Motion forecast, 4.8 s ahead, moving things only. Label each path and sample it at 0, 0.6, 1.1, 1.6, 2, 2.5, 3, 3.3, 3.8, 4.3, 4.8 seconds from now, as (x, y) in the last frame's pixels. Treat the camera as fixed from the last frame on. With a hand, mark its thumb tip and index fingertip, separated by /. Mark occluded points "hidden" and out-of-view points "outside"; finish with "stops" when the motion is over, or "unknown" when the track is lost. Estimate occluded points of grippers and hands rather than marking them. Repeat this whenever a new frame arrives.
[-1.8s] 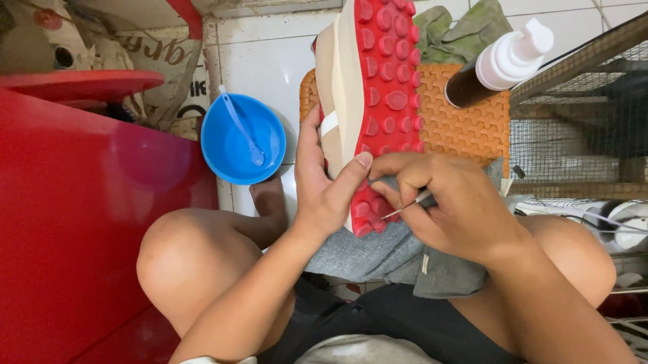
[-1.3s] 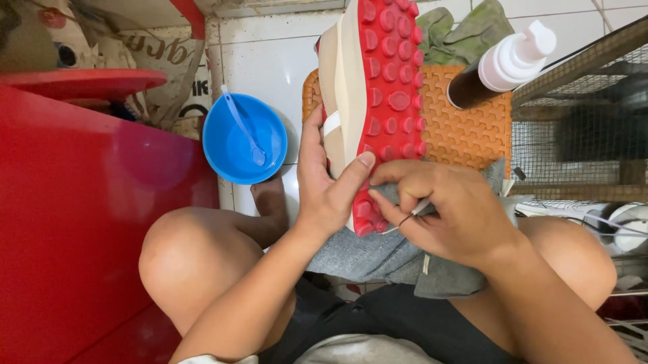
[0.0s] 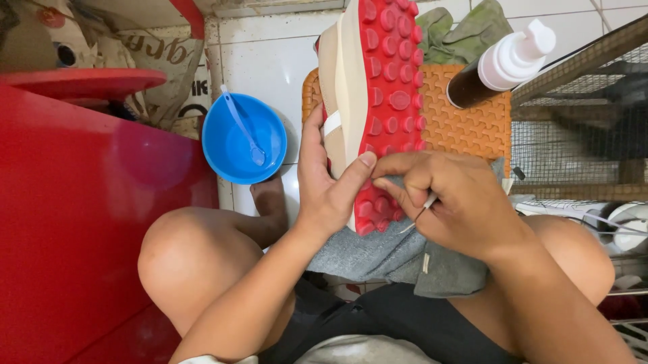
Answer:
thin metal pick tool: (431, 200) (437, 196) (437, 195) (438, 190) (441, 192) (441, 196) (437, 190) (439, 193) (440, 189) (434, 195) (440, 191)
right hand: (383, 182)/(424, 197) (384, 181)/(432, 196) (380, 185)/(429, 195) (385, 173)/(430, 190) (381, 183)/(435, 195) (382, 185)/(434, 202) (386, 172)/(431, 196) (385, 175)/(430, 199) (387, 171)/(431, 192) (389, 170)/(428, 194) (385, 184)/(433, 204)

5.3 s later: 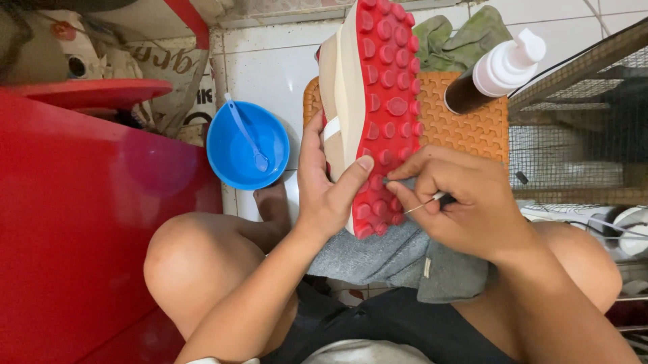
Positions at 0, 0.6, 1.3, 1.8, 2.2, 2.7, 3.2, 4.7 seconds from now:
thin metal pick tool: (437, 196) (433, 207) (436, 203) (417, 196) (415, 196) (420, 188) (413, 197) (416, 190)
right hand: (393, 188)/(434, 213) (385, 202)/(436, 222) (385, 205)/(389, 195) (375, 203)/(385, 200) (375, 199)/(385, 202) (388, 199)/(388, 199) (380, 199)/(381, 198) (377, 189)/(384, 191)

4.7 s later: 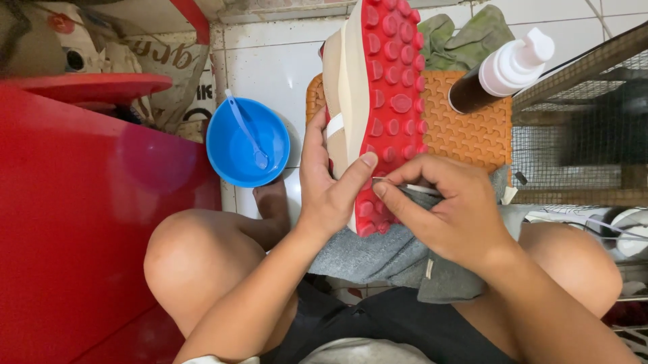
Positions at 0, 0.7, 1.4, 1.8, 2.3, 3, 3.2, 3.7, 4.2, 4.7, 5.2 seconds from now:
thin metal pick tool: (421, 189) (413, 185) (415, 165) (404, 175) (406, 193) (404, 206) (417, 205) (412, 193) (408, 180) (403, 168) (401, 170)
right hand: (382, 188)/(388, 190) (376, 197)/(380, 177) (386, 172)/(386, 161) (384, 188)/(382, 172) (380, 189)/(380, 175) (401, 200)/(384, 195) (395, 202)/(387, 194) (383, 182)/(384, 168) (384, 190)/(380, 175) (395, 185)/(395, 177) (391, 189)/(388, 177)

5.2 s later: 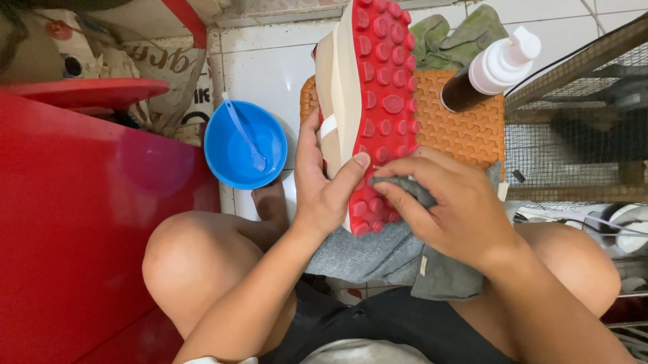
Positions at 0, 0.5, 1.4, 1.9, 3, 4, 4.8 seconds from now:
beige shoe with red studded sole: (370, 109) (368, 109) (362, 120) (358, 133) (374, 101) (381, 105) (379, 103)
thin metal pick tool: (392, 168) (390, 170) (474, 145) (471, 134) (434, 139) (439, 156) (499, 113)
gray cloth: (423, 250) (421, 250) (424, 230) stops
left hand: (361, 156)/(326, 106) (361, 156)/(325, 107) (357, 159)/(323, 113) (310, 175)/(322, 108) (337, 137)/(338, 97) (361, 141)/(336, 91) (363, 142)/(338, 93)
right hand: (382, 188)/(380, 176) (380, 193)/(378, 178) (416, 159)/(431, 126) (469, 134)/(452, 122) (410, 149)/(397, 143) (414, 162)/(398, 158) (502, 105)/(479, 88)

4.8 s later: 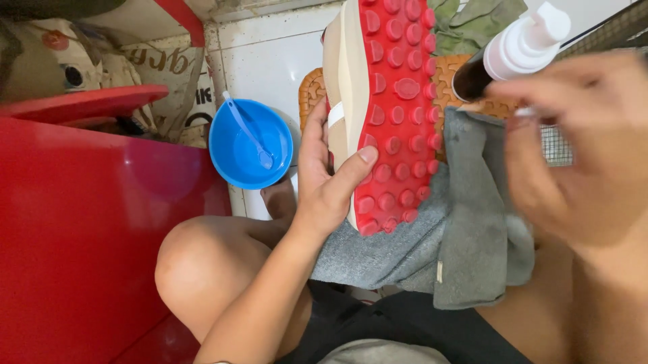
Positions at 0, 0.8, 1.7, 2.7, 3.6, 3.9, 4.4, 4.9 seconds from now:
thin metal pick tool: (524, 112) hidden (421, 134) hidden (480, 160) (476, 157) (472, 163) (472, 161)
dark foam bottle with white pump: (506, 59) (535, 104) (442, 167) (529, 66) (516, 74) stops
left hand: (367, 152)/(338, 95) (367, 151)/(336, 91) (352, 133)/(331, 92) (347, 133)/(350, 92) stops
right hand: (527, 102)/(499, 84) (480, 112)/(514, 74) (422, 141)/(440, 127) (498, 79)/(564, 8) (439, 180)/(416, 168) (434, 173)/(410, 166) (430, 181)/(412, 177) (426, 174)/(411, 174)

